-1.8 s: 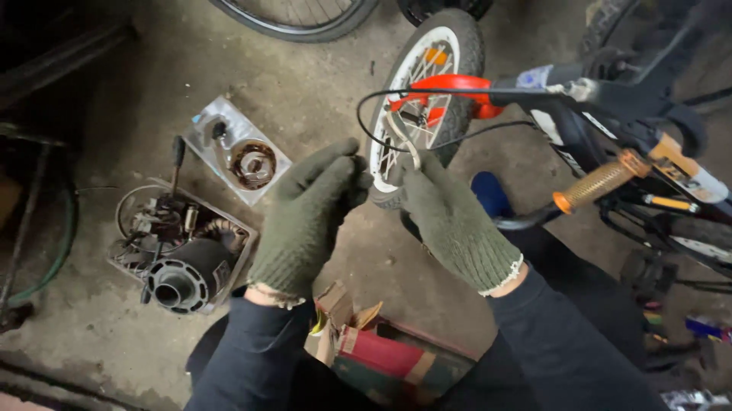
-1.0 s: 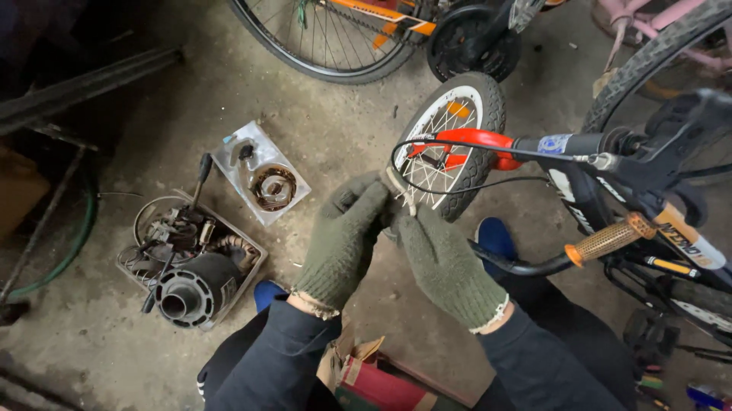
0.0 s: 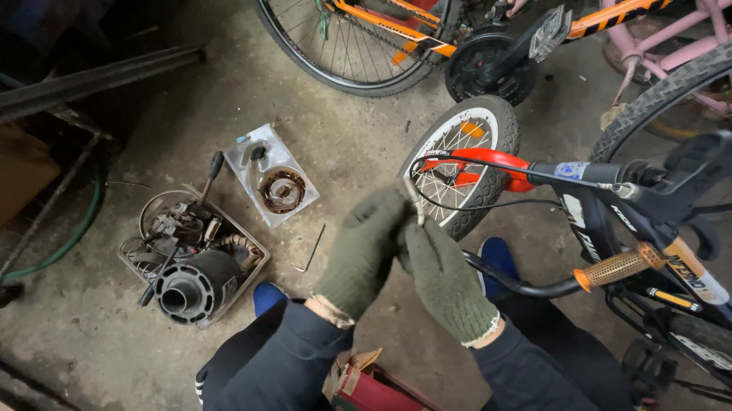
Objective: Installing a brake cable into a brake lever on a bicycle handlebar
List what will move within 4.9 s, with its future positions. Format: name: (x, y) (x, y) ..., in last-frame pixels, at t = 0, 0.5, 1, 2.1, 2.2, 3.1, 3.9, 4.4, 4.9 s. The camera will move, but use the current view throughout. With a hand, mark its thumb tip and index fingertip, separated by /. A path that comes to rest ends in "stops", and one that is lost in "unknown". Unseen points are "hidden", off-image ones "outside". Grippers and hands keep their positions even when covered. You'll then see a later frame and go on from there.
silver brake lever: (414, 202) (411, 200) (406, 206) (410, 208) (410, 209) (409, 208) (402, 203) (399, 189) (399, 194)
left hand: (397, 196)/(401, 193) (394, 195)/(397, 196) (389, 193)/(393, 189) (391, 204)/(405, 193) (388, 201)/(400, 188) (388, 197)/(403, 187) (383, 192)/(404, 192) (380, 182)/(379, 188) (378, 181)/(382, 184)
right hand: (412, 247)/(402, 236) (417, 257)/(410, 227) (405, 261)/(399, 237) (407, 265)/(407, 233) (408, 267)/(402, 241) (405, 249)/(405, 241) (403, 239)/(398, 247) (408, 225)/(406, 211) (413, 228)/(406, 205)

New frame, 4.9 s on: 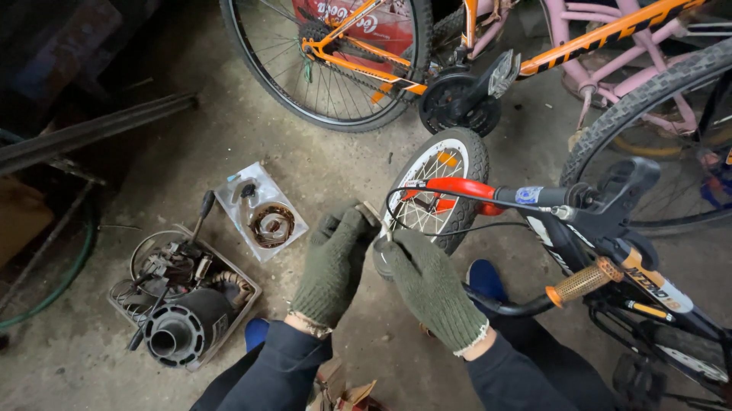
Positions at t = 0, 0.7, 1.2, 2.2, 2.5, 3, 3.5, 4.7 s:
silver brake lever: (380, 220) (392, 220) (389, 228) (389, 231) (396, 229) (389, 237) (388, 236) (395, 228)
left hand: (359, 209)/(363, 212) (372, 226)/(386, 215) (368, 225)/(382, 218) (367, 225)/(382, 225) (376, 233)/(390, 226) (368, 229)/(382, 225) (368, 230)/(384, 229) (373, 232)/(385, 222)
right hand: (395, 252)/(389, 230) (398, 264)/(394, 247) (401, 282)/(388, 255) (394, 278)/(387, 260) (403, 280)/(394, 256) (392, 286)/(385, 264) (392, 285)/(386, 264) (398, 280)/(391, 258)

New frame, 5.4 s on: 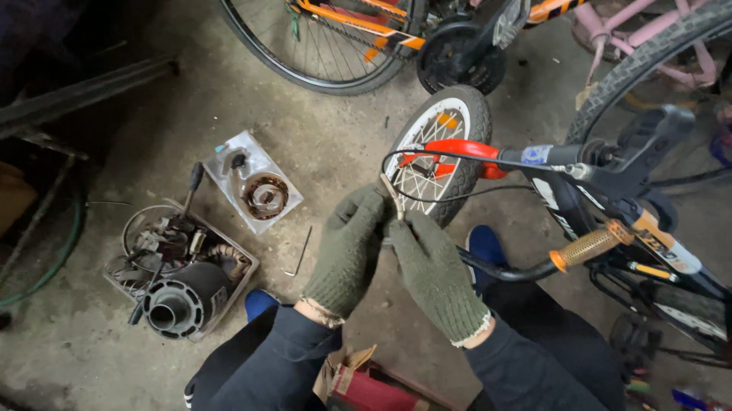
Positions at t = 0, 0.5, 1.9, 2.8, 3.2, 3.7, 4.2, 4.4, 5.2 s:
silver brake lever: (393, 196) (390, 200) (389, 202) (385, 202) (395, 196) (396, 197) (381, 205) (390, 200) (391, 201)
left hand: (376, 198)/(375, 198) (379, 194)/(377, 201) (369, 195)/(379, 192) (362, 189)/(368, 189) (380, 192)/(385, 190) (377, 200)/(382, 202) (359, 188)/(367, 181) (375, 194)/(378, 196) (380, 195)/(383, 199)
right hand: (397, 245)/(391, 228) (397, 234)/(395, 232) (395, 229)/(399, 220) (388, 229)/(397, 223) (392, 220)/(405, 217) (399, 225)/(405, 223) (385, 235)/(392, 225) (390, 226)/(400, 217) (392, 224)/(402, 229)

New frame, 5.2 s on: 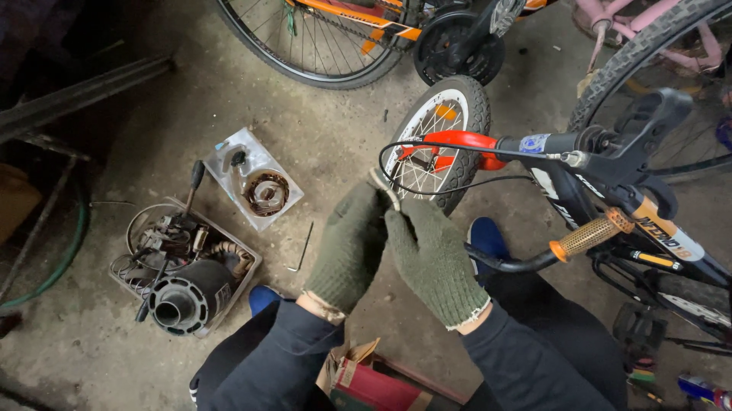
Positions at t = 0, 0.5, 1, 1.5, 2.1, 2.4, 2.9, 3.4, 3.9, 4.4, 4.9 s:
silver brake lever: (388, 192) (382, 196) (374, 199) (377, 198) (376, 198) (385, 195) (374, 197) (385, 194) (387, 193) (390, 194) (394, 193)
left hand: (376, 186)/(379, 191) (364, 180)/(369, 187) (358, 173)/(355, 185) (356, 182)/(361, 182) (354, 180)/(361, 182) (371, 184)/(376, 182) (333, 169)/(338, 160) (361, 179)/(360, 174) (374, 185)/(369, 173) (378, 189)/(371, 179) (382, 189)/(382, 181)
right hand: (390, 216)/(400, 220) (390, 226)/(395, 216) (382, 225)/(388, 219) (383, 233)/(386, 225) (380, 223)/(387, 227) (384, 219)/(391, 222) (385, 228)/(388, 220) (391, 228)/(395, 222) (389, 223)/(397, 217) (394, 226)/(401, 229) (399, 224)/(405, 225)

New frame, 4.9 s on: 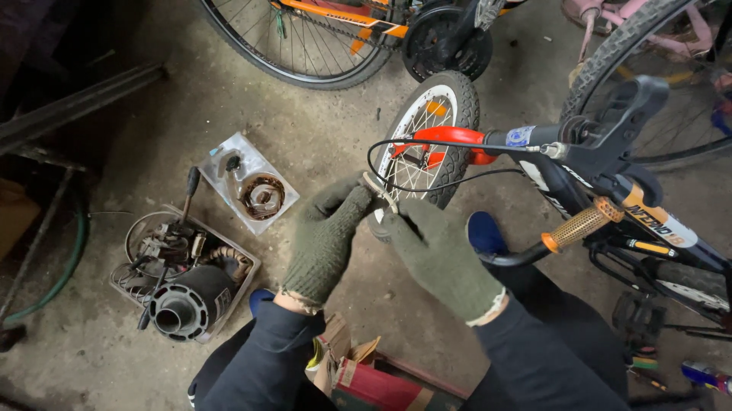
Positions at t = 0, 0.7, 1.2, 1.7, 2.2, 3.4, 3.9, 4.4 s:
silver brake lever: (382, 193) (378, 196) (378, 196) (373, 195) stops
left hand: (369, 190)/(370, 181) (376, 195)/(380, 191) (361, 191)/(369, 188) (358, 182)/(362, 177) (346, 175)/(353, 174) (360, 197)/(369, 188) (349, 182)/(354, 183) (368, 220)/(370, 180)
right hand: (388, 224)/(395, 225) (381, 220)/(388, 219) (382, 221)/(391, 219) (378, 240)/(379, 222) (369, 220)/(377, 215) (375, 220)/(384, 223) (376, 222)/(380, 222) (375, 227)/(380, 221)

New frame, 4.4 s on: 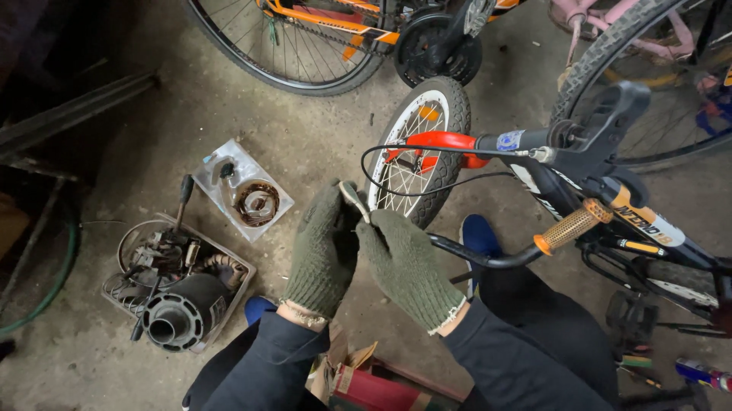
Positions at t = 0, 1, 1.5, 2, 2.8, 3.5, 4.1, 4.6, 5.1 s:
left hand: (356, 227)/(356, 188) (339, 196)/(341, 194) (350, 210)/(348, 186) (339, 192)/(346, 191) (354, 211)/(363, 194) (352, 202)/(355, 187) (345, 206)/(342, 182) (346, 196)/(326, 173) (353, 198)/(335, 174)
right hand: (363, 233)/(369, 227) (363, 228)/(370, 231) (365, 230)/(370, 239) (365, 229)/(373, 227) (364, 223)/(374, 225) (384, 230)/(376, 219) (363, 234)/(369, 226) (370, 234)/(368, 209) (372, 238)/(370, 210)

